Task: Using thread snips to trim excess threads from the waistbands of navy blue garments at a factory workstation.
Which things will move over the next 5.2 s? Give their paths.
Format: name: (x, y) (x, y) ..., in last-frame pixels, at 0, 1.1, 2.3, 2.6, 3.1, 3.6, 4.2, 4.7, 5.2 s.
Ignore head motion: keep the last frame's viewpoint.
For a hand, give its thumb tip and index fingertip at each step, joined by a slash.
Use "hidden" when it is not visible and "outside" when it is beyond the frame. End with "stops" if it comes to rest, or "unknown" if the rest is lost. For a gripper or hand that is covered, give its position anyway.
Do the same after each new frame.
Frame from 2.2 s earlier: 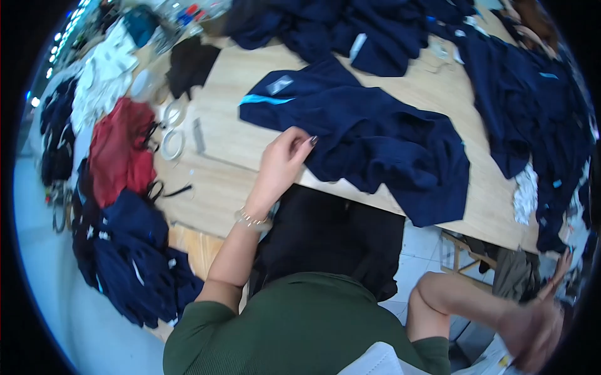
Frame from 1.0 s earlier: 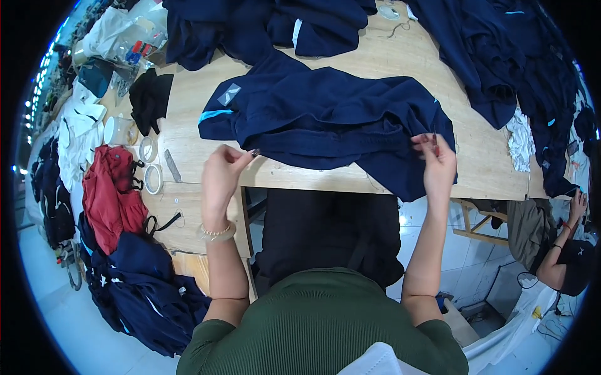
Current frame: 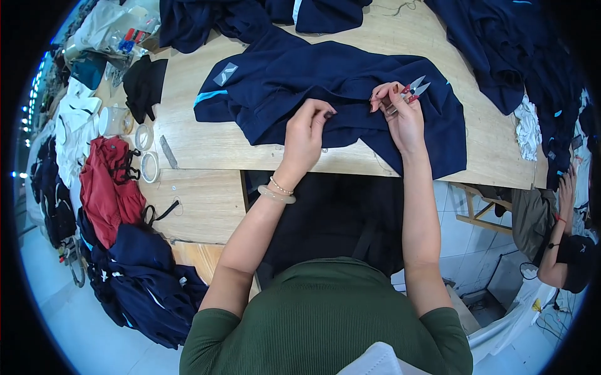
red-handled thread snips: (412, 91) (393, 88) (374, 110) (385, 110) (366, 126) (364, 125) (367, 124) (369, 123) (364, 125)
left hand: (328, 113)/(329, 114) (327, 116)/(328, 114) (338, 129)/(338, 121) (333, 119)/(334, 117) (334, 115)/(336, 114) (333, 114)/(336, 113) (334, 114)/(337, 113) (328, 132)/(331, 122) (329, 120)/(329, 118)
right hand: (393, 85)/(381, 97) (390, 91)/(385, 98) (359, 118)/(360, 116) (383, 112)/(388, 110) (366, 131)/(373, 124) (364, 129)/(372, 124) unknown

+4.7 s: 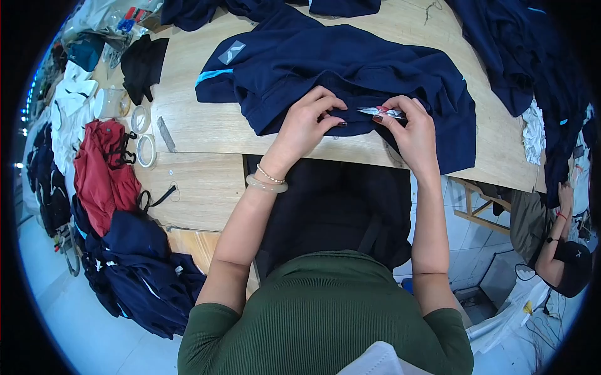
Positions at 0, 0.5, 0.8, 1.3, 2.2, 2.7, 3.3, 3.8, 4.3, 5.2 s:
red-handled thread snips: (381, 112) (376, 114) (385, 115) (374, 113) (403, 99) (402, 95) (401, 97) (378, 116) stops
left hand: (338, 118)/(341, 109) (340, 106)/(340, 104) (340, 106)/(339, 103) (341, 106)/(339, 104) (335, 132)/(340, 140) (311, 108)/(310, 110) (344, 103)/(345, 102) (346, 98)/(346, 100) (331, 106)/(331, 103) (326, 110)/(331, 106)
right hand: (381, 118)/(389, 110) (377, 118)/(382, 113) (385, 120)/(393, 113) (373, 118)/(384, 113) (405, 103)/(403, 100) (403, 100)/(401, 97) (399, 103)/(399, 100) (377, 121)/(387, 114) (374, 122)/(384, 113) (370, 124)/(379, 112)

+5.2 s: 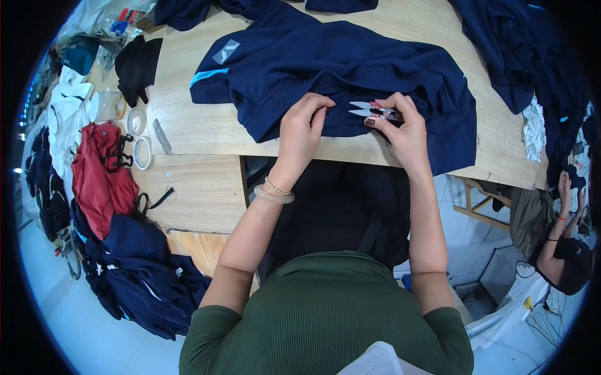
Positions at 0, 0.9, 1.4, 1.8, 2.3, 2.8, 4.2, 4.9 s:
red-handled thread snips: (375, 111) (390, 98) (386, 101) (372, 114) (367, 113) (396, 99) (398, 93) (397, 92)
left hand: (323, 109)/(328, 104) (341, 126)/(343, 115) (341, 119)/(340, 115) (338, 114)/(338, 111) (336, 112)/(336, 109) (348, 141)/(338, 137) (352, 114)/(347, 99) (303, 131)/(297, 131)
right hand: (369, 122)/(378, 111) (379, 103)/(388, 99) (378, 107)/(386, 103) (370, 118)/(381, 114) (366, 118)/(374, 111) (392, 105)/(399, 99) (394, 98)/(395, 95) (394, 95)/(395, 92)

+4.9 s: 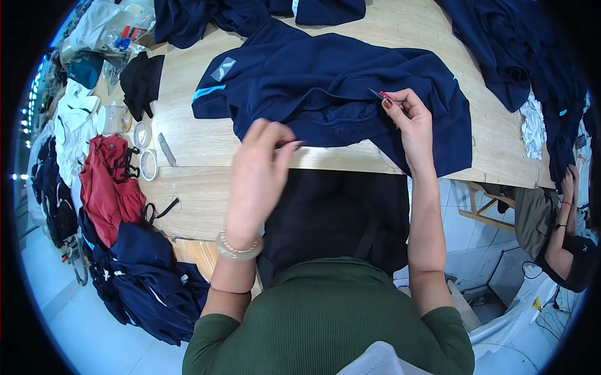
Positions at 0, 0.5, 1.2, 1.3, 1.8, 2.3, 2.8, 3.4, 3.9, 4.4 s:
red-handled thread snips: (386, 98) (384, 96) (368, 111) (366, 110) (357, 107) (357, 111) (385, 98) (384, 96) (368, 113) (349, 117)
left hand: (295, 143)/(288, 143) (333, 128)/(330, 125) (325, 104)/(331, 102) (326, 104)/(331, 102) (328, 104)/(330, 102) (328, 104)/(332, 103) (334, 127)/(328, 123) (312, 137)/(309, 131) (316, 119)/(319, 117) (314, 115)/(316, 115)
right hand: (383, 102)/(384, 99) (379, 99)/(381, 96) (368, 115)/(374, 109) (366, 115)/(373, 108) (356, 112)/(365, 108) (360, 115)/(368, 111) (380, 102)/(384, 95) (379, 101)/(383, 92) (368, 119)/(376, 112) (350, 122)/(357, 116)

